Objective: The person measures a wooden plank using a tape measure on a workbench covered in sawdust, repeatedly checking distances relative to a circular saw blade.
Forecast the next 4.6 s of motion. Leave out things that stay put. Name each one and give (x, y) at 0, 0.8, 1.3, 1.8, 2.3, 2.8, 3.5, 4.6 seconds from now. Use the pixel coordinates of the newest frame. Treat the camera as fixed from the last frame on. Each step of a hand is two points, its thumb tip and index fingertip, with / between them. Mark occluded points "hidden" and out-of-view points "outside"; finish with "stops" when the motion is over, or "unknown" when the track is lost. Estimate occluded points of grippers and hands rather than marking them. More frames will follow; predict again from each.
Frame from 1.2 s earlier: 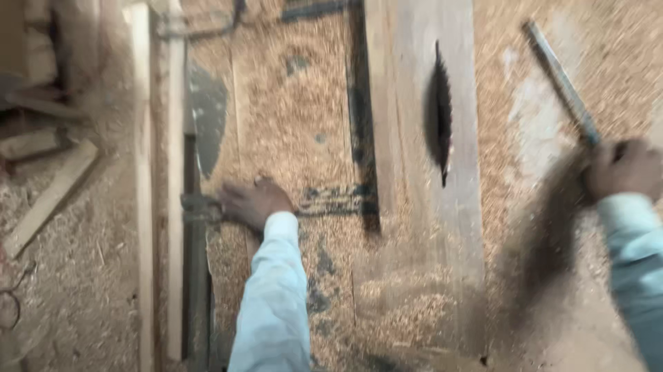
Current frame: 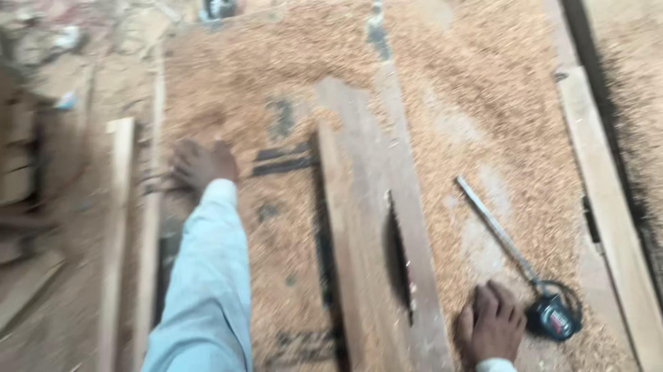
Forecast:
left hand: (216, 137)/(187, 138) (215, 111)/(176, 124) (223, 155)/(228, 136) (212, 113)/(184, 109) (239, 131)/(235, 109) (187, 124)/(157, 129) (232, 140)/(219, 107) (215, 129)/(195, 101)
right hand: (466, 303)/(484, 280) (450, 297)/(465, 277) (451, 304)/(468, 280) (451, 300)/(466, 278) (457, 296)/(471, 275) (455, 292)/(465, 274) (454, 283)/(465, 265) (444, 302)/(459, 279)

